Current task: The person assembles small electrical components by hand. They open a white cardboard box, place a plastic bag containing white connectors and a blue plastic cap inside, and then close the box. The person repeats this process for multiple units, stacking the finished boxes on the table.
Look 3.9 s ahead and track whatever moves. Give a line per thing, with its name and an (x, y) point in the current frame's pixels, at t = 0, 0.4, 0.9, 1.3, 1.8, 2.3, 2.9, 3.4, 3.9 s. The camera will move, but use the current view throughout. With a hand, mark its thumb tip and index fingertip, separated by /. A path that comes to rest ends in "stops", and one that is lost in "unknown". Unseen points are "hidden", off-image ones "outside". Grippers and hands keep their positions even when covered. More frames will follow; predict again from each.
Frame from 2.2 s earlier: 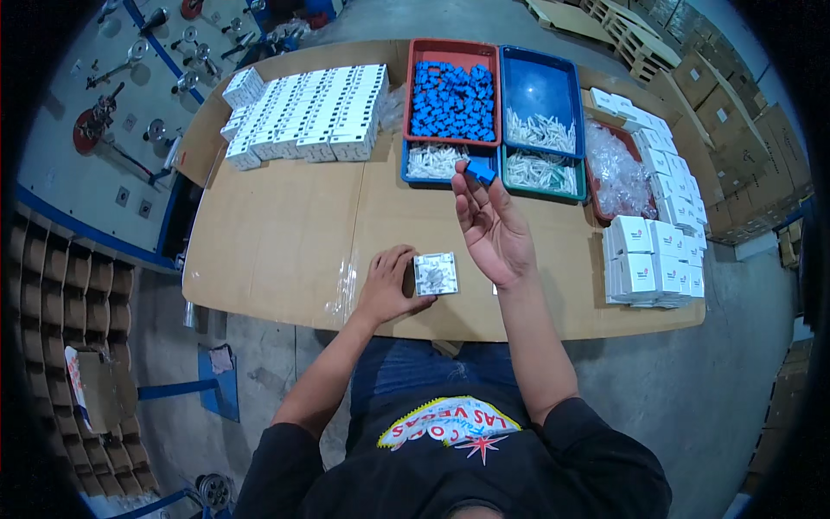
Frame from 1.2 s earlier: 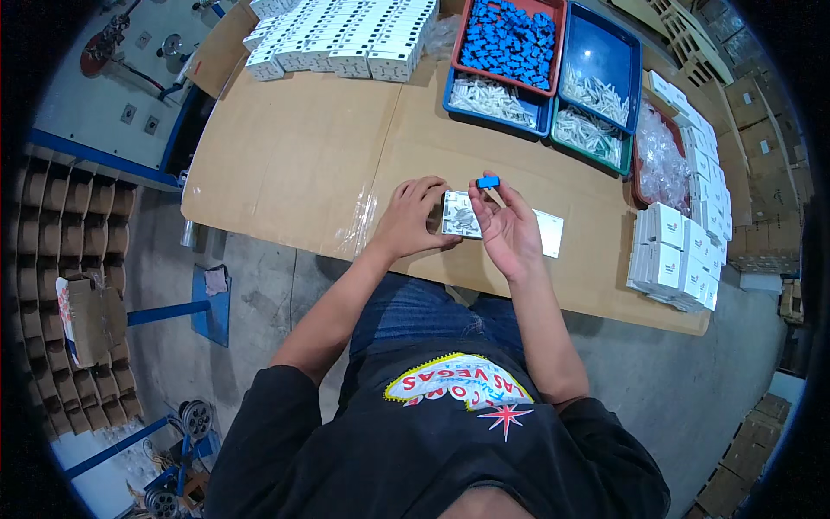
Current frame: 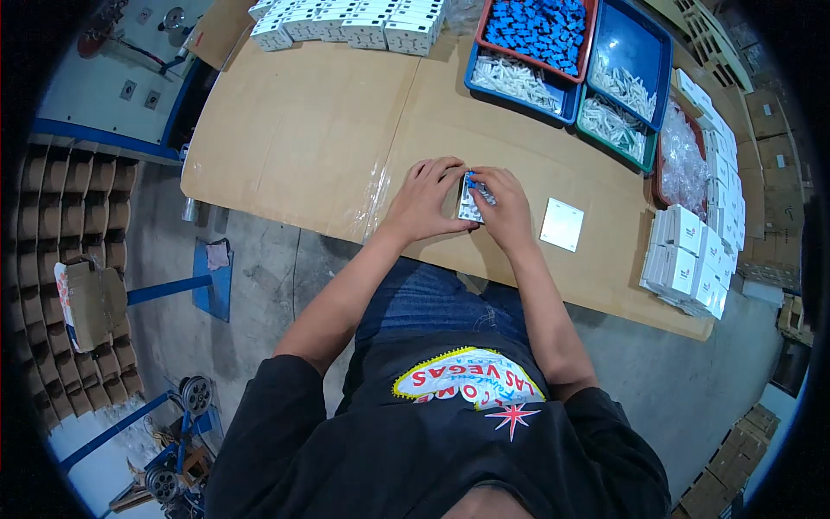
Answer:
small blue plastic connector: (471, 180) (469, 179) (470, 180) (466, 179) (467, 179) (469, 168) (509, 199) (506, 206) hidden
white square box base: (475, 199) (475, 199) (475, 199) (475, 199) (481, 195) (464, 185) (479, 207) (479, 213) (492, 232)
white square box lid: (562, 224) (562, 224) (562, 224) (562, 224) (560, 222) (564, 218) (566, 225) (563, 221) (532, 233)
left hand: (473, 225)/(466, 168) (472, 225)/(466, 168) (472, 224)/(466, 167) (465, 219)/(463, 169) (470, 223)/(463, 168) (449, 170)/(469, 157) (454, 176)/(508, 181) (458, 184)/(506, 193) (480, 200)/(516, 213)
right hand: (474, 193)/(475, 179) (474, 190)/(475, 180) (475, 193)/(476, 178) (466, 202)/(475, 175) (562, 227)/(581, 226) (582, 227)/(592, 215) (597, 221)/(575, 194) (595, 217)/(572, 188) (514, 253)/(530, 209)

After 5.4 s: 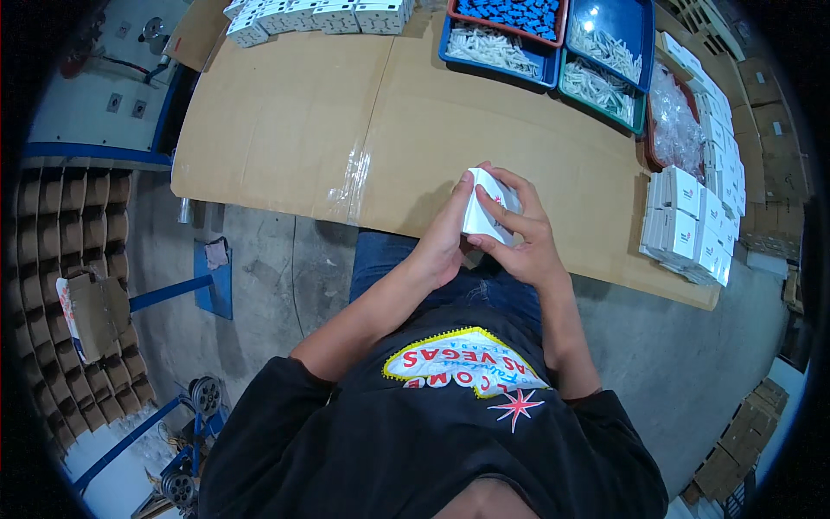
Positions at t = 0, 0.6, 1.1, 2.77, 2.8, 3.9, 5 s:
white square box base: (477, 211) (479, 207) (482, 211) (505, 209) (503, 208) (516, 235) (500, 221)
white square box lid: (494, 208) (495, 207) (497, 210) (494, 203) (492, 201) (517, 224) (503, 210)
left hand: (464, 173)/(490, 169) (478, 194)/(497, 195) (483, 211)/(500, 200) (476, 198)/(494, 194) (471, 198)/(492, 195) (494, 247)/(506, 213) (480, 227)/(492, 201)
right hand: (472, 242)/(474, 193) (473, 236)/(488, 184) (479, 247)/(495, 187) (526, 240)/(535, 166) (522, 243)/(533, 167) (500, 244)/(529, 222) (503, 238)/(506, 204)

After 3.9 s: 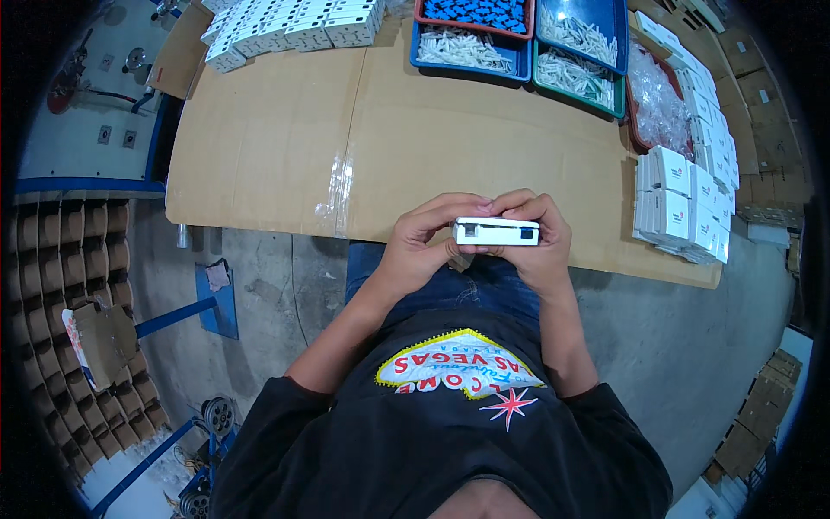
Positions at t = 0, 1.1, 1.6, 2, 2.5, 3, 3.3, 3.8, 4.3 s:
white square box base: (497, 234) (479, 221) (480, 212) (467, 211) (470, 209) (470, 195) (474, 204) (476, 200) (483, 204)
white square box lid: (497, 222) (481, 209) (482, 195) (476, 195) (468, 195) (461, 195) (479, 204) (486, 197) (493, 203)
left hand: (475, 248)/(484, 213) (459, 229)/(468, 202) (461, 216)/(463, 196) (457, 196)/(460, 188) (463, 196)/(467, 191) (447, 189)/(475, 193) (460, 204)/(488, 213) (458, 198)/(481, 197) (461, 194)/(483, 198)
right hand: (482, 244)/(509, 219) (485, 237)/(483, 203) (484, 226)/(488, 200) (477, 212)/(479, 195) (481, 201)/(475, 198) (460, 230)/(488, 190) (468, 227)/(493, 185) (472, 233)/(493, 186) (483, 215)/(500, 174)

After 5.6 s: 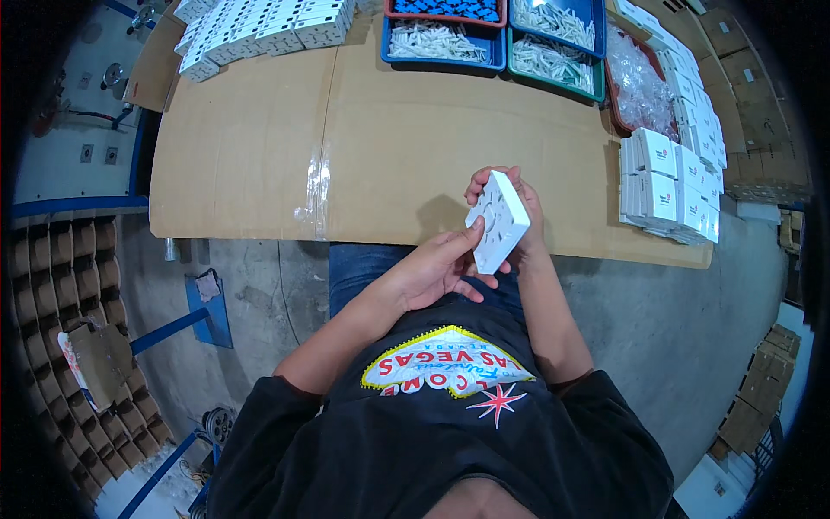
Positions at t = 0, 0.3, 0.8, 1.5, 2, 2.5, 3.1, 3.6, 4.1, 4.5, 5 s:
white square box base: (497, 223) (499, 224) (452, 194) (450, 196) (432, 186) (344, 49) outside outside stops
left hand: (474, 218)/(500, 245) (479, 223)/(505, 255) (450, 198)/(433, 174) (445, 198)/(433, 167) (355, 164)/(342, 141) (252, 177)/(237, 163) (254, 183)/(239, 166) (263, 193)/(243, 170) stops
right hand: (517, 167)/(478, 180) (507, 166)/(468, 185) (507, 179)/(472, 164) (469, 201)/(469, 181) (456, 194)/(457, 168) (397, 57)/(398, 37) outside outside outside outside outside

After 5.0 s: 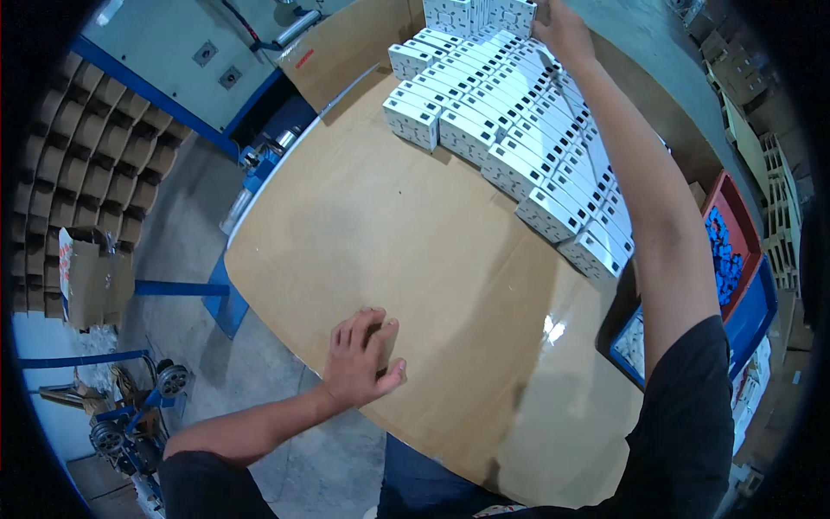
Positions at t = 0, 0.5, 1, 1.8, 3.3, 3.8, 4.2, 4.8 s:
white square box with logo: hidden hidden hidden hidden (700, 516) outside outside outside
left hand: (398, 365)/(393, 325) (402, 347)/(396, 313) (408, 325)/(408, 306) (522, 460)/(533, 450) (562, 480)/(578, 470) outside/(651, 518) outside/(633, 494) outside/(616, 512)
right hand: (544, 24)/(553, 13) (638, 356)/(639, 336) (565, 478)/(564, 470) (624, 509)/(629, 500) unknown

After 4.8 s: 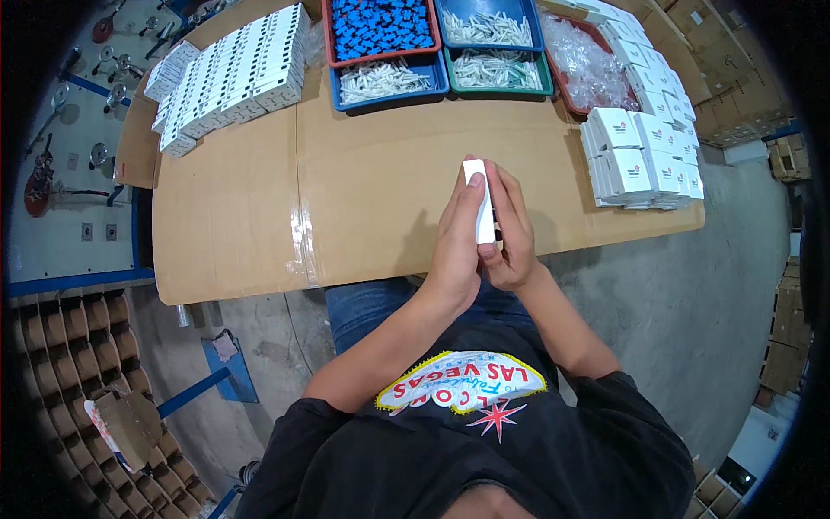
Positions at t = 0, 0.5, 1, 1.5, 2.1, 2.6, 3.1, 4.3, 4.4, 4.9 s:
white square box with logo: (480, 202) (456, 198) (445, 204) (446, 208) (448, 209) (448, 209) (443, 214) (451, 198) stops
left hand: (470, 176)/(489, 175) (444, 176)/(462, 174) (434, 182)/(452, 179) (433, 181)/(445, 174) (433, 182)/(445, 173) (430, 182)/(444, 175) (421, 176)/(456, 186) (446, 188)/(469, 195) stops
right hand: (481, 251)/(493, 162) (473, 232)/(463, 169) (465, 231)/(449, 183) (467, 228)/(449, 186) (472, 225)/(451, 187) (473, 219)/(449, 185) (485, 189)/(442, 181) (454, 218)/(455, 172) (456, 218)/(455, 173) (467, 210)/(455, 171)

